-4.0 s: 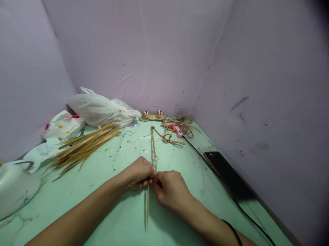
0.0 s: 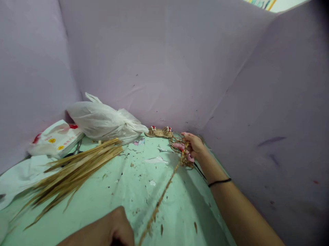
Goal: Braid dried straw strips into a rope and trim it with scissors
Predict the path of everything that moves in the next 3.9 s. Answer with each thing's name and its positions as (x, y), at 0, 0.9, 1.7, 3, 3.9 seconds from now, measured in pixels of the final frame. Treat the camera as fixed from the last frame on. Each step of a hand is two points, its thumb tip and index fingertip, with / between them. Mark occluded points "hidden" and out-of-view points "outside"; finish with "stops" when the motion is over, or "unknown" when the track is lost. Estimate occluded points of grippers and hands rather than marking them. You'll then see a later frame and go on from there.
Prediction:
braided straw rope: (170, 182) (160, 179) (147, 182) (159, 182) (163, 196)
left hand: outside (83, 179)/(76, 181) (92, 199)/(95, 200) (148, 177)/(148, 180) (155, 184)/(159, 188)
right hand: (184, 134)/(182, 135) (201, 177)/(211, 176) (154, 186)/(155, 188) (162, 186)/(165, 180) (163, 204)/(163, 204)

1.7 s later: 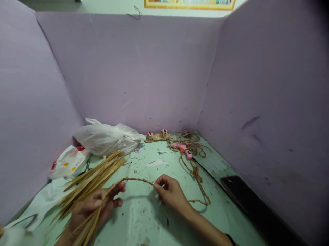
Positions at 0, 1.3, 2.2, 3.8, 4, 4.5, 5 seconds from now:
braided straw rope: (147, 182) (160, 181) (161, 191) (160, 152) stops
left hand: (101, 201)/(104, 202) (150, 179)/(150, 182) (154, 182)/(157, 185) (158, 157)/(159, 159) (157, 155)/(159, 156) (156, 154)/(157, 155) (156, 157)/(158, 157)
right hand: (154, 185)/(156, 187) (161, 184)/(164, 178) (159, 197)/(162, 198) (164, 151)/(163, 145) (163, 147)/(163, 141) (160, 148)/(161, 148) (164, 154)/(162, 154)

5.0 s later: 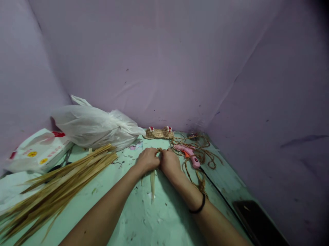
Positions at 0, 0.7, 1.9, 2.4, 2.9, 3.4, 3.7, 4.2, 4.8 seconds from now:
right hand: (164, 157)/(162, 155) (165, 164)/(161, 165) (165, 163)/(160, 153) (164, 168)/(162, 167) (177, 158)/(175, 156) (157, 159)/(156, 159) (158, 158)/(157, 159) (162, 162)/(158, 159) (160, 157)/(161, 160)

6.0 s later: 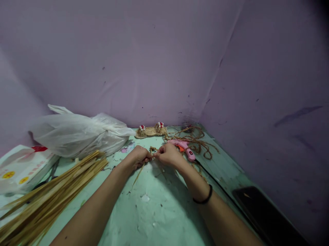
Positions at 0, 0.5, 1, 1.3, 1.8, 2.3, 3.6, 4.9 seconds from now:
dried straw strip: hidden hidden hidden hidden hidden (61, 177) (133, 175) (133, 185)
left hand: (152, 158)/(149, 159) (150, 157)/(146, 156) (149, 159)/(147, 160) (147, 160)/(145, 162) (77, 172)/(79, 171) (108, 163)/(108, 166) (143, 162)/(145, 164) (152, 157)/(152, 161)
right hand: (155, 157)/(157, 161) (154, 151)/(154, 157) (152, 158)/(154, 160) stops

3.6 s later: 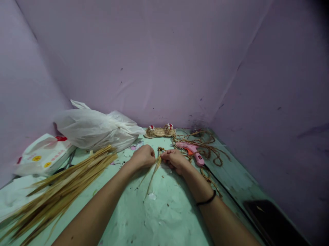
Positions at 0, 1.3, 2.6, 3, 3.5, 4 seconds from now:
dried straw strip: (141, 172) (141, 182) (182, 189) (177, 195) (181, 186) hidden
left hand: (151, 161)/(153, 162) (161, 157)/(160, 161) (161, 156)/(160, 157) (159, 159)/(161, 159) (161, 159)/(159, 158) (160, 160)/(157, 157)

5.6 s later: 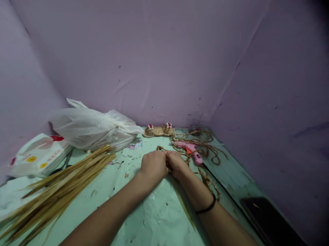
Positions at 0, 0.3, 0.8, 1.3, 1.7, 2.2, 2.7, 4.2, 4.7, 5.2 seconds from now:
dried straw strip: (184, 202) (178, 191) (163, 190) (149, 190) (137, 190) (152, 198) (152, 200) stops
dried straw strip: hidden hidden hidden hidden hidden hidden hidden hidden (113, 174) (87, 168)
right hand: (162, 158)/(163, 158) (162, 158)/(162, 158) (163, 159)/(162, 161) (157, 164)/(155, 166) (160, 157)/(159, 159) stops

